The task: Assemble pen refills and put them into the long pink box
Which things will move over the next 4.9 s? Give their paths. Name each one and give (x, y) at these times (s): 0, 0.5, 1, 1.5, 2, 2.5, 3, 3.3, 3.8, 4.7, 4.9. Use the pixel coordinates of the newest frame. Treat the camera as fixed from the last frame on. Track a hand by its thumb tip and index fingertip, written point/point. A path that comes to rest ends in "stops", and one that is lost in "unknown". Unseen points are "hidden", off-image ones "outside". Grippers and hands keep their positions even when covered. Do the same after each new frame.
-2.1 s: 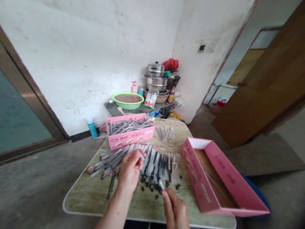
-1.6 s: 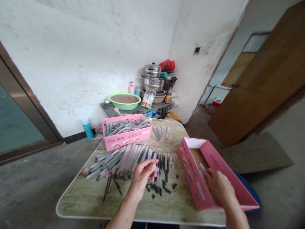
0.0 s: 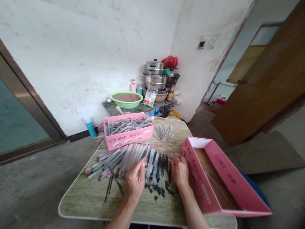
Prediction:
translucent pen barrel: hidden hidden hidden (153, 156) (163, 163) (162, 183) (160, 184) (158, 179) (175, 172) (205, 170) hidden
left hand: (144, 166)/(146, 158) (143, 165)/(145, 157) (143, 165)/(145, 157) (142, 165)/(145, 157) (143, 166)/(145, 158) (153, 161)/(158, 160) (155, 168)/(158, 172) (154, 165)/(156, 169) (150, 161)/(153, 160) (165, 162)/(167, 163) (172, 161)/(174, 160)
right hand: (174, 161)/(174, 157) (158, 161)/(158, 159) (153, 162)/(156, 161) (155, 163)/(155, 163) (165, 169)/(164, 172) (163, 177)/(159, 184) (162, 184)/(157, 193) (160, 184)/(155, 189) (177, 180)/(172, 178) (208, 168)/(206, 168) (186, 170)/(183, 171)

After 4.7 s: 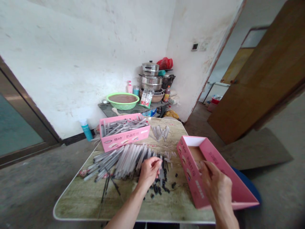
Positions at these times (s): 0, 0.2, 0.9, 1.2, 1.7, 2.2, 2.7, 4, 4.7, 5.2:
translucent pen barrel: hidden hidden (160, 163) (161, 164) (159, 177) (160, 190) (156, 177) (152, 178) (154, 177) (208, 159)
left hand: (161, 161)/(163, 162) (168, 160)/(170, 159) (149, 164)/(152, 158) (150, 165)/(153, 160) (152, 164)/(154, 157) (153, 169)/(159, 166) (152, 165)/(155, 167) (149, 163)/(152, 166) (151, 164)/(154, 167) (158, 162)/(158, 160)
right hand: (202, 165)/(200, 165) (181, 168)/(178, 169) (163, 174)/(163, 177) (163, 174)/(163, 176) (161, 180)/(162, 185) (161, 182)/(155, 191) (157, 182)/(154, 188) (155, 181)/(150, 193) (157, 181)/(151, 193) (203, 165)/(204, 167)

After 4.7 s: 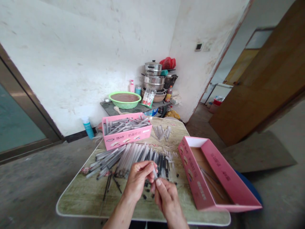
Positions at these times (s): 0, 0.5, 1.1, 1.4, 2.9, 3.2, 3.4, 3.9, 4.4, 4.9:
translucent pen barrel: (156, 177) (210, 161) hidden hidden hidden hidden hidden hidden hidden hidden
translucent pen barrel: hidden hidden hidden hidden hidden hidden hidden (157, 155) (161, 176) (157, 186)
left hand: (153, 163)/(156, 166) (160, 162)/(160, 160) (167, 160)/(169, 161) (168, 158)/(171, 155) (143, 160)/(144, 153) (143, 160)/(145, 154) (143, 160)/(144, 153) (144, 160)/(146, 154) (149, 159)/(152, 156) (153, 168)/(157, 169)
right hand: (159, 180)/(153, 192) (205, 166)/(206, 168) (206, 163)/(195, 159) (199, 161)/(183, 158) (158, 160)/(159, 163) (157, 160)/(159, 161) (158, 160)/(159, 162) (157, 159)/(159, 161) (157, 165)/(154, 170) (158, 177)/(151, 187)

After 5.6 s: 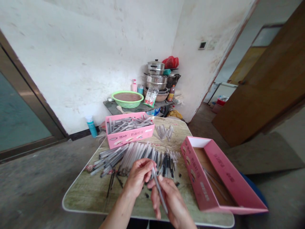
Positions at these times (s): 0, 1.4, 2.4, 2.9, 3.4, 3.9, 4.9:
translucent pen barrel: (159, 189) (205, 164) hidden hidden hidden hidden hidden
translucent pen barrel: hidden hidden hidden (163, 162) (164, 159) (167, 168) (160, 171)
left hand: (154, 163)/(156, 167) (164, 158)/(164, 157) (152, 161)/(153, 153) (150, 162)/(153, 153) (150, 162)/(152, 153) (157, 157)/(160, 152) (157, 161)/(161, 163)
right hand: (160, 175)/(149, 185) (201, 168)/(203, 169) (164, 166)/(162, 163) (166, 166)/(166, 168) (165, 164)/(165, 164) (168, 160)/(169, 166) (160, 175)/(159, 183)

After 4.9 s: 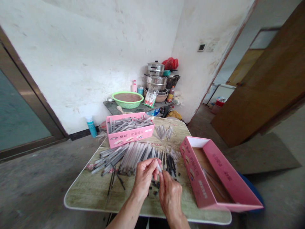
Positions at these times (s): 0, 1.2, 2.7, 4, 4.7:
translucent pen barrel: (160, 170) (210, 164) hidden hidden hidden
translucent pen barrel: hidden hidden (161, 159) (161, 175) (205, 174)
left hand: (157, 160)/(161, 162) (164, 159)/(166, 158) (148, 168)/(151, 161) (149, 155)/(154, 158) unknown
right hand: (160, 174)/(158, 182) (212, 168)/(211, 170) (163, 166)/(163, 168) (163, 180)/(160, 191) (208, 167)/(207, 167)

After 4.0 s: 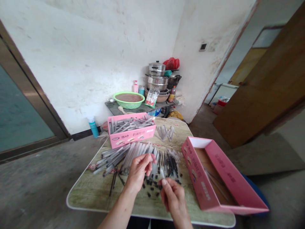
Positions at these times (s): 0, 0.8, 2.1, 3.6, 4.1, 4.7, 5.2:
translucent pen barrel: (163, 176) (208, 175) hidden hidden hidden hidden hidden
translucent pen barrel: hidden hidden (158, 158) (162, 176) (162, 184) (163, 174) (166, 176)
right hand: (165, 180)/(162, 192) (210, 168)/(210, 168) (159, 163)/(162, 157) (166, 177)/(159, 187) (163, 179)/(155, 186) (164, 181)/(159, 183) (169, 186)/(166, 189)

